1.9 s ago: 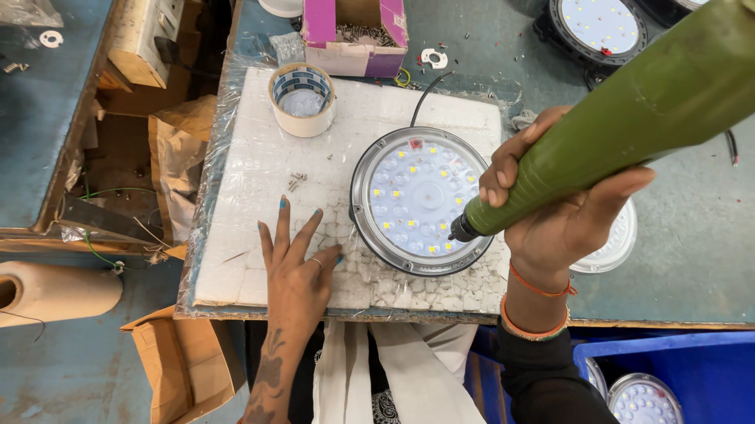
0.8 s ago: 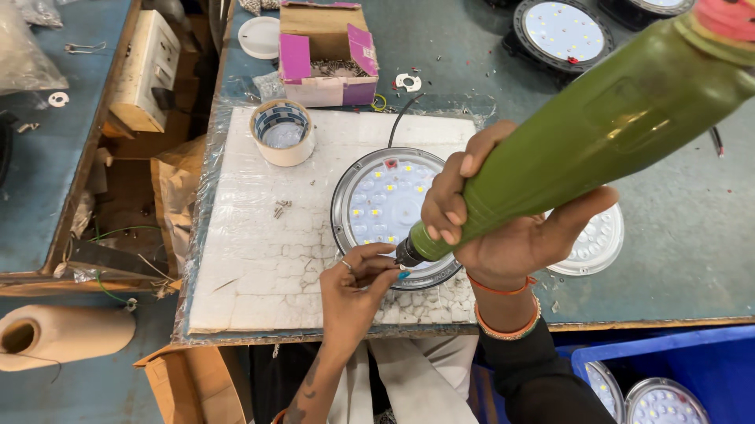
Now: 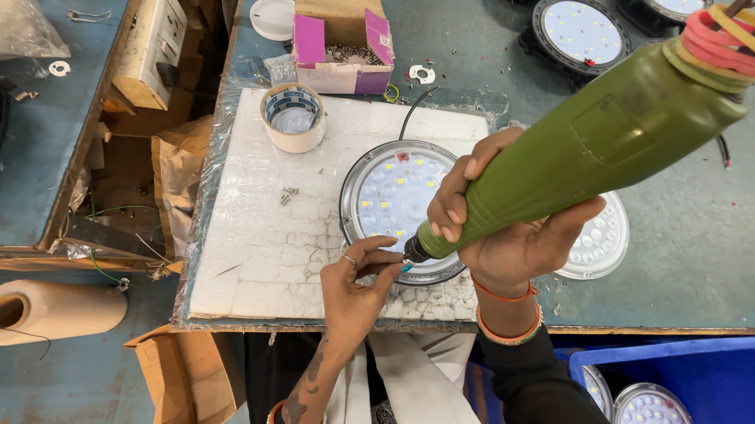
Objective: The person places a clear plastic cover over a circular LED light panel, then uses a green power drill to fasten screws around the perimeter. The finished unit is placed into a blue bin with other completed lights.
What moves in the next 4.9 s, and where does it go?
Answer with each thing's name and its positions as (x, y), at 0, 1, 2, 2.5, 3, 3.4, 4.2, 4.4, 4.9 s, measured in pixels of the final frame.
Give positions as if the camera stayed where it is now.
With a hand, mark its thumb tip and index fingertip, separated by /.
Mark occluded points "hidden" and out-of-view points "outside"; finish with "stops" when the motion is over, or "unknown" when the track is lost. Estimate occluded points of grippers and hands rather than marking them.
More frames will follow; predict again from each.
green electric screwdriver: (578, 147) (547, 187) (531, 204) (529, 211) (537, 224) (535, 239) (664, 183) (649, 178) (627, 186)
left hand: (398, 266)/(393, 242) (401, 294)/(378, 239) (399, 285)/(391, 246) (390, 259)/(409, 229) (390, 256)/(408, 228) (392, 281)/(408, 232) (384, 188)/(366, 156) (380, 195)/(357, 173) (321, 214)/(313, 196)
right hand: (617, 208)/(485, 179) (571, 243)/(463, 203) (541, 259)/(451, 213) (543, 263)/(453, 215) (547, 275)/(457, 224) (558, 289)/(466, 226) (695, 240)/(569, 199) (682, 234)/(557, 200) (678, 238)/(558, 203)

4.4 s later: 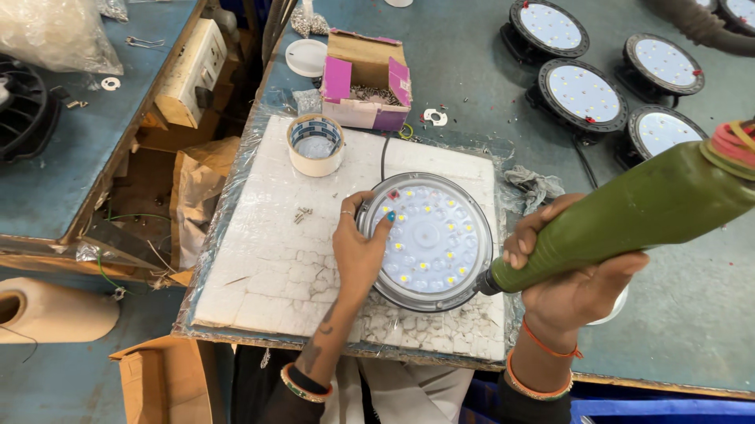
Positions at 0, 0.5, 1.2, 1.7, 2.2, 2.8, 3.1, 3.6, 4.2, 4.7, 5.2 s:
green electric screwdriver: (631, 216) (612, 222) (602, 219) (597, 198) (540, 204) (519, 202) (508, 203) (520, 205) (522, 211) (517, 218) (516, 225)
small metal screw: hidden hidden (304, 205) (393, 267) (397, 277) (393, 280) (393, 281) hidden hidden hidden hidden
left hand: (388, 219)/(369, 196) (332, 231)/(327, 213) (297, 205)/(298, 203) (381, 273)/(385, 260) (389, 279)/(382, 245) (388, 286)/(382, 250) (389, 289)/(382, 251) (394, 302)/(378, 259) (393, 302)/(378, 261) (383, 268)/(409, 240) (383, 259)/(404, 234)
right hand: (659, 265)/(551, 231) (657, 270)/(552, 235) (651, 269)/(543, 234) (621, 256)/(518, 221) (561, 259)/(468, 217) (537, 253)/(448, 216) (523, 254)/(443, 215) (526, 263)/(447, 217) (527, 267)/(447, 217) (512, 273)/(446, 219) (528, 270)/(449, 223)

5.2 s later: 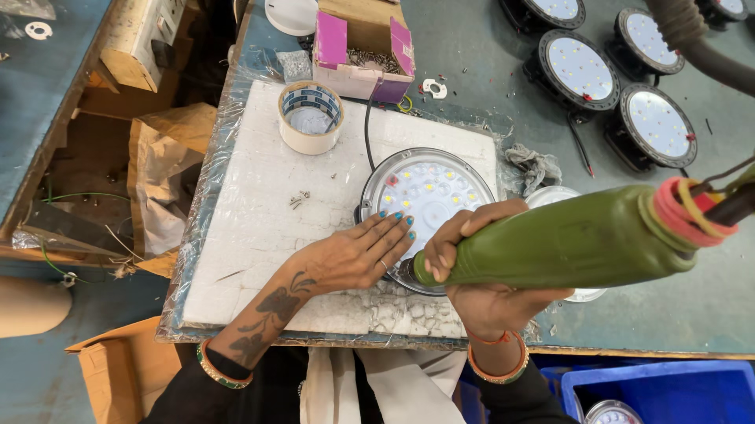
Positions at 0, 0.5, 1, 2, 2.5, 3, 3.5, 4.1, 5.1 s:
green electric screwdriver: (560, 239) (538, 252) (550, 248) (569, 255) (548, 243) (545, 245) (549, 240) (558, 235) (743, 33)
left hand: (382, 257)/(405, 230) (382, 261)/(407, 237) (383, 261)/(409, 235) (388, 260)/(409, 234) (392, 255)/(410, 228) (394, 254)/(411, 228) (397, 253)/(414, 227) (395, 253)/(414, 228) (377, 311)/(372, 282)
right hand: (582, 295)/(473, 229) (564, 313)/(471, 238) (565, 314)/(473, 234) (627, 308)/(497, 243) (616, 295)/(496, 231) (594, 304)/(502, 231) (610, 295)/(504, 229) (624, 284)/(502, 225) (689, 161)/(625, 130)

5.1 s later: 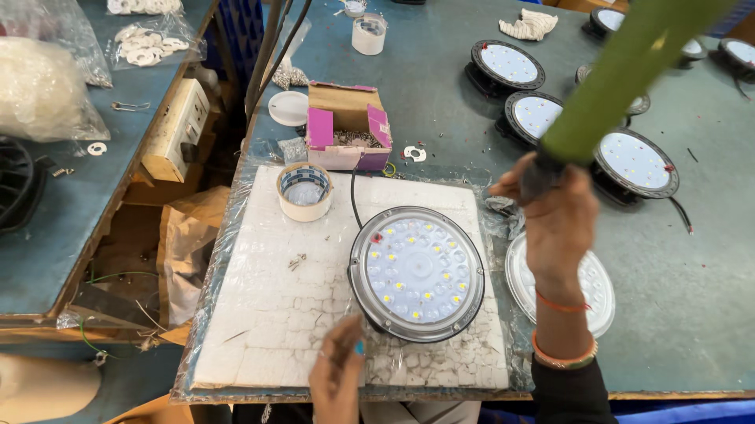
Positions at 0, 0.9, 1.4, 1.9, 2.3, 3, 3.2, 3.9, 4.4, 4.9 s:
green electric screwdriver: (613, 77) (507, 49) (460, 37) (460, 37) (460, 37) hidden hidden (501, 98) (548, 169) (546, 184)
round LED light with clear cover: (416, 272) (417, 276) (381, 279) (378, 261) (387, 256) stops
small metal screw: hidden hidden hidden hidden hidden (293, 252) (293, 256) (293, 257) (302, 254) (322, 263)
left hand: (360, 350)/(355, 322) (369, 320)/(338, 275) (349, 235)/(330, 206) (326, 276)/(309, 247) (285, 253)/(279, 230) (289, 262)/(287, 255) (291, 263)/(289, 259) (288, 261)/(287, 257) (296, 263)/(298, 247) (315, 277)/(315, 263)
right hand: (578, 184)/(533, 163) (477, 276)/(473, 250) (433, 379)/(438, 338) (458, 264)/(453, 236) (477, 267)/(482, 229) unknown

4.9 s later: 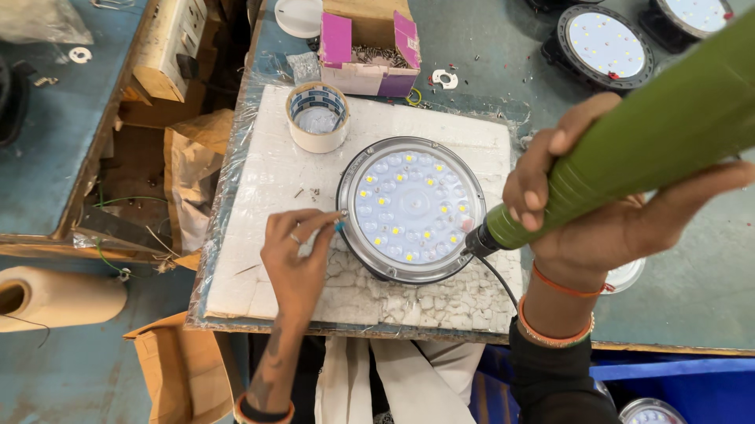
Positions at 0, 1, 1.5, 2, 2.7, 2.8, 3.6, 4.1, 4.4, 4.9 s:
green electric screwdriver: (631, 135) (585, 186) (589, 190) (560, 181) (542, 176) (540, 174) (559, 197) (533, 209) (565, 235) (560, 240)
small metal screw: (343, 214) (404, 278) (404, 281) (398, 268) hidden hidden hidden hidden hidden hidden
left hand: (335, 228)/(335, 214) (398, 284)/(398, 271) (405, 290)/(400, 274) (403, 293)/(396, 265) (381, 274)/(393, 234) (379, 271)/(395, 233) (376, 260)/(393, 231) (381, 276)/(400, 241) (380, 268)/(400, 239) (383, 260)/(402, 232)
right hand: outside/(563, 171) (660, 227)/(483, 208) (638, 243)/(482, 212) (584, 237)/(462, 202) (558, 227)/(443, 197) (556, 226)/(441, 197) (576, 243)/(453, 207) (526, 281)/(443, 212) (551, 297)/(464, 221) (596, 299)/(469, 229)

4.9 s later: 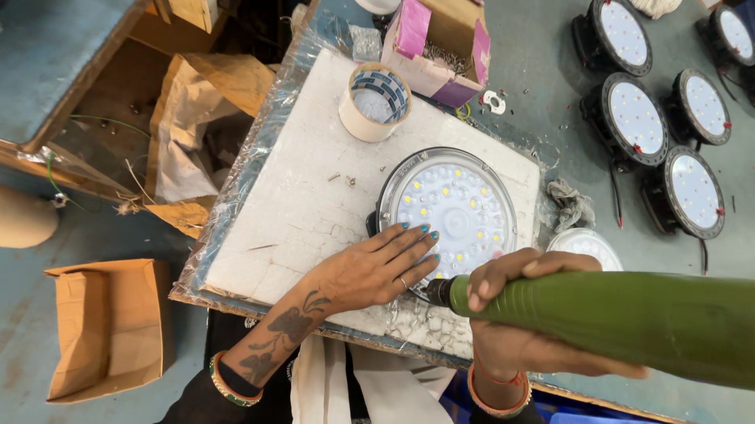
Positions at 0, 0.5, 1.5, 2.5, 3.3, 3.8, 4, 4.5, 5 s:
green electric screwdriver: (613, 316) (623, 313) (632, 283) (753, 344) (703, 319) (719, 328) (724, 332) (708, 319) (704, 287)
left hand: (403, 276)/(433, 254) (404, 281)/(436, 257) (403, 295)/(434, 257) (445, 305)/(483, 279) (345, 195)/(358, 184) (332, 191)/(345, 185) (324, 190)/(336, 178) (381, 163)/(397, 147) (421, 57)/(421, 57)
right hand: (656, 390)/(531, 280) (647, 384)/(535, 273) (662, 349)/(544, 258) outside/(660, 314) (737, 389)/(624, 301) (752, 400)/(632, 302) (750, 402)/(631, 307) (742, 387)/(634, 290) (720, 344)/(627, 263)

